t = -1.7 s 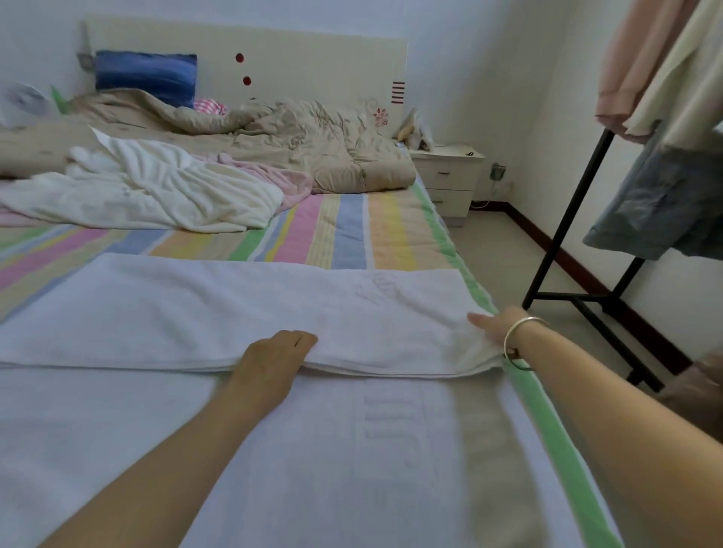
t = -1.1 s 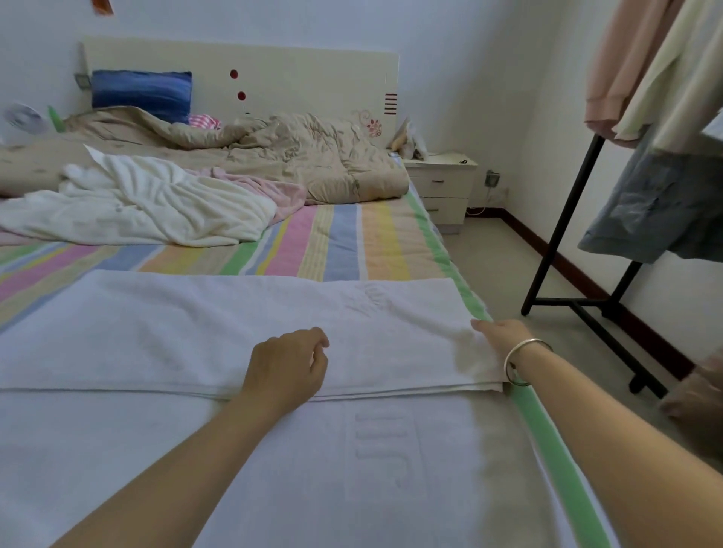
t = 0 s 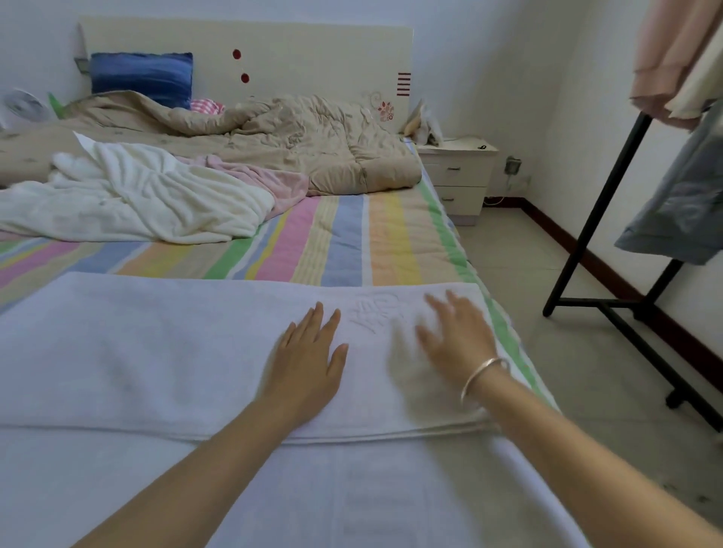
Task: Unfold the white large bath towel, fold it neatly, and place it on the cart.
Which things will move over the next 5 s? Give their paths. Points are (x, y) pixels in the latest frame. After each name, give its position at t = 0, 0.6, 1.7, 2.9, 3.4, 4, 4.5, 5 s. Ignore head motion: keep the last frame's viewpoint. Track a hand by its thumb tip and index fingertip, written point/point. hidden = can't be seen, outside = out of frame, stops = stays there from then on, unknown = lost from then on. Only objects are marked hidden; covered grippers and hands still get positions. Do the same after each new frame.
large white embossed bath towel: (254, 429) (254, 429) (227, 425) (275, 378) (288, 362) (227, 357) (231, 339) (238, 357)
left hand: (344, 345)/(338, 307) outside/(190, 493) outside/(22, 539) (210, 314)/(198, 304) (42, 315)/(61, 299) outside outside outside
right hand: (414, 321)/(430, 289) outside/(316, 503) outside (313, 330)/(319, 313) (171, 331)/(183, 281) (82, 322)/(69, 334) (71, 299)/(72, 261) (43, 336)/(68, 306)

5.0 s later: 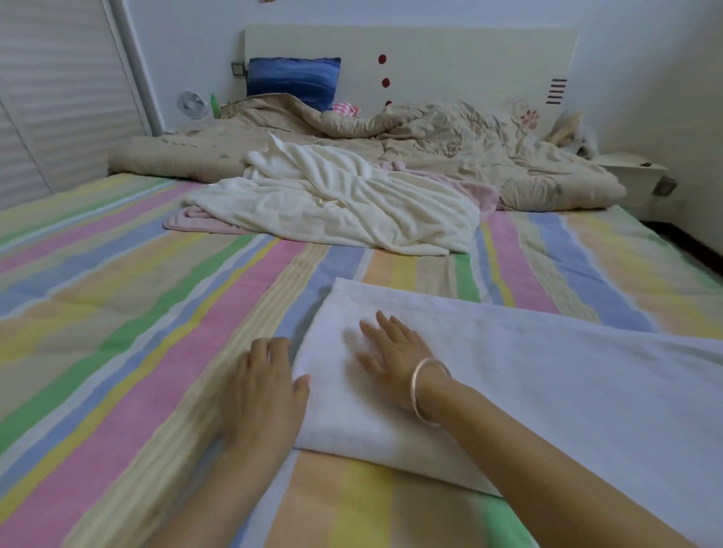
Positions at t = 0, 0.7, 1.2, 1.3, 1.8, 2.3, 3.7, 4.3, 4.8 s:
large white embossed bath towel: (542, 390) (542, 390) (542, 390) (542, 390) (564, 405) (555, 404) (449, 383) (446, 377) (459, 374)
left hand: (305, 383)/(289, 356) outside/(695, 360) outside/(711, 356) outside outside outside/(721, 417) (524, 361)/(542, 348) (417, 443)/(433, 443) (348, 374)/(358, 386)
right hand: (360, 350)/(362, 318) outside outside outside outside outside (612, 398)/(607, 353) (568, 442)/(540, 377) (548, 443)/(534, 378)

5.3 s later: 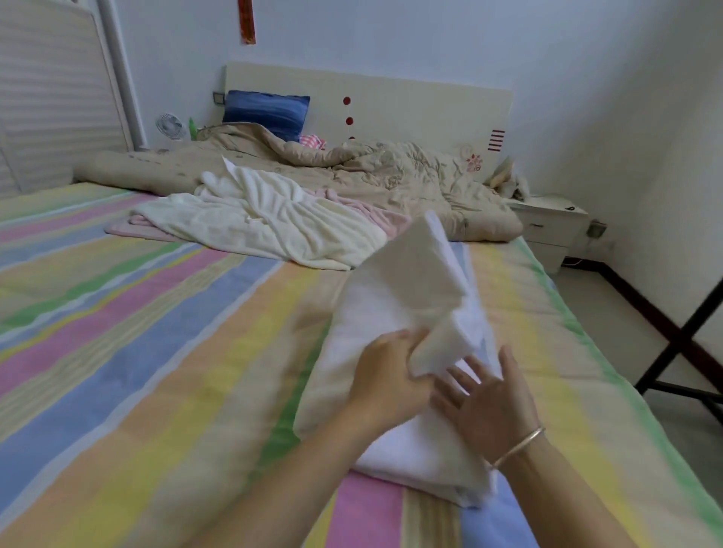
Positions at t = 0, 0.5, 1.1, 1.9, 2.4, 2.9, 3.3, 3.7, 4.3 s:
large white embossed bath towel: (395, 350) (419, 382) (393, 393) (97, 428) (55, 478) (102, 464) (39, 468) outside hidden
left hand: (431, 363)/(433, 360) (404, 350)/(413, 342) (348, 389)/(314, 381) (84, 332)/(118, 305) (95, 416)/(116, 361) (66, 413)/(97, 366) outside outside unknown
right hand: (486, 332)/(451, 346) (471, 369)/(467, 359) (440, 380)/(449, 399) outside/(29, 497) (87, 343)/(131, 331) (182, 423)/(261, 396) (92, 464)/(225, 454) outside outside

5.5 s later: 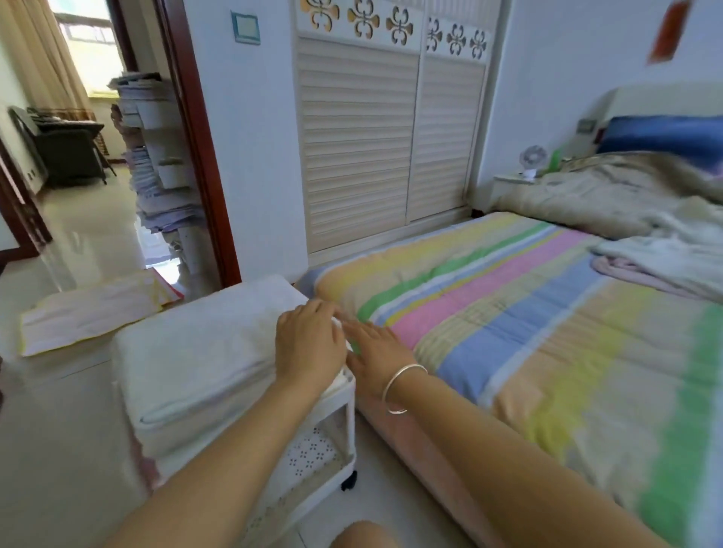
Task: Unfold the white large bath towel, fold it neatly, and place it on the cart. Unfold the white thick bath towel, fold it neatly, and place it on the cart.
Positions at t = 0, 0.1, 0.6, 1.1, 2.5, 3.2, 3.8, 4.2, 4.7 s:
thick cream-white bath towel: (678, 246) (678, 246) (678, 246) (678, 246) outside outside hidden outside hidden
left hand: (332, 320)/(340, 312) (409, 326)/(420, 313) outside outside outside outside outside outside outside
right hand: (342, 348)/(343, 320) (424, 354)/(427, 321) outside outside outside outside unknown

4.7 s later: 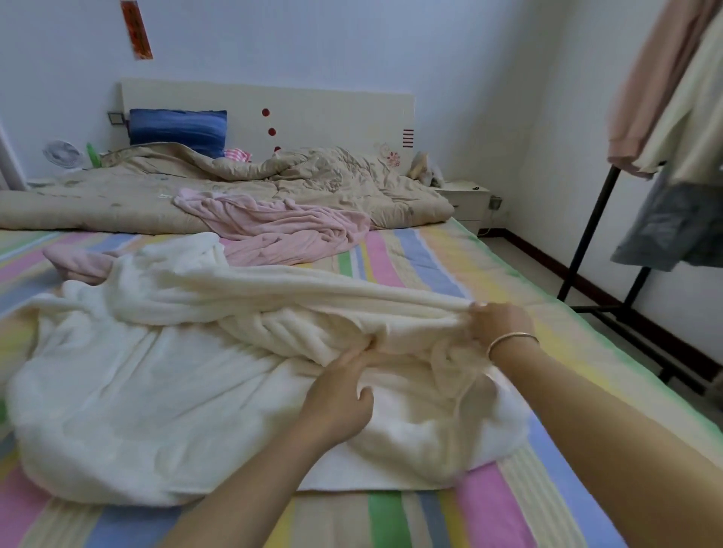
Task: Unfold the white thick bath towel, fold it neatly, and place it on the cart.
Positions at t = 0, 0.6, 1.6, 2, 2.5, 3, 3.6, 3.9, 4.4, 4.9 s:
thick cream-white bath towel: (265, 367) (255, 375) (384, 323) (407, 339) (399, 358) (402, 367) (381, 383) (393, 393) (443, 420) (450, 366)
left hand: (368, 378)/(379, 350) (380, 490)/(374, 421) (444, 304)/(449, 292) (498, 359)/(479, 371) (352, 475)/(398, 417) (425, 479)/(409, 430) (367, 484)/(370, 466) (418, 494)/(426, 474) (481, 506)/(450, 530) (527, 335)/(540, 317)
right hand: (482, 317)/(479, 309) (428, 367)/(421, 347) (576, 309)/(578, 282) (558, 349)/(553, 339) (613, 368)/(611, 370) (605, 426)/(602, 413) (620, 427)/(601, 408) (639, 454)/(633, 449) (702, 482)/(718, 516) (669, 404)/(676, 426)

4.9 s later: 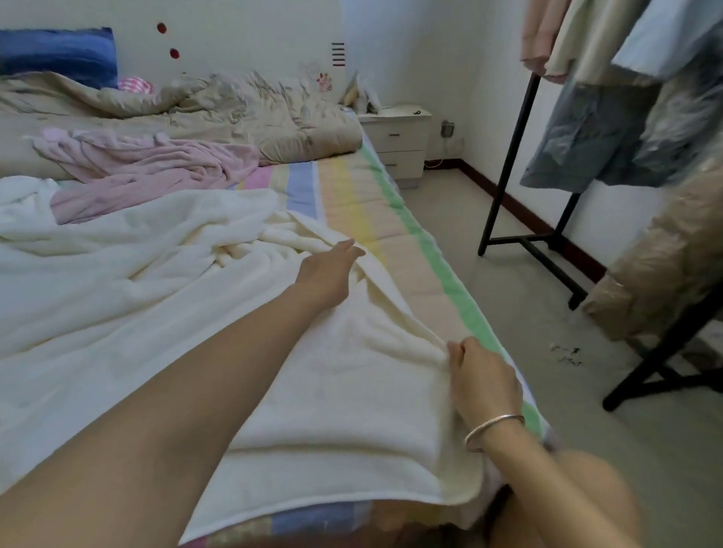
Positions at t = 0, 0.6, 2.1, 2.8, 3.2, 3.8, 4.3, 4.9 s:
thick cream-white bath towel: (181, 316) (309, 295) (159, 328) (201, 263) (239, 257) (218, 260) (249, 243) (283, 241)
left hand: (339, 273)/(361, 251) (430, 263)/(432, 264) (251, 307)/(259, 295) (261, 230)/(238, 206) (251, 215)/(226, 201) (260, 234)/(252, 237) (245, 211)/(233, 189) (276, 195)/(265, 189)
right hand: (454, 338)/(463, 360) (504, 340)/(513, 359) (324, 330)/(327, 320) (295, 219)/(285, 217) (360, 200)/(358, 207) (285, 183)/(289, 187) (347, 150)/(353, 155) (356, 167)/(360, 175)

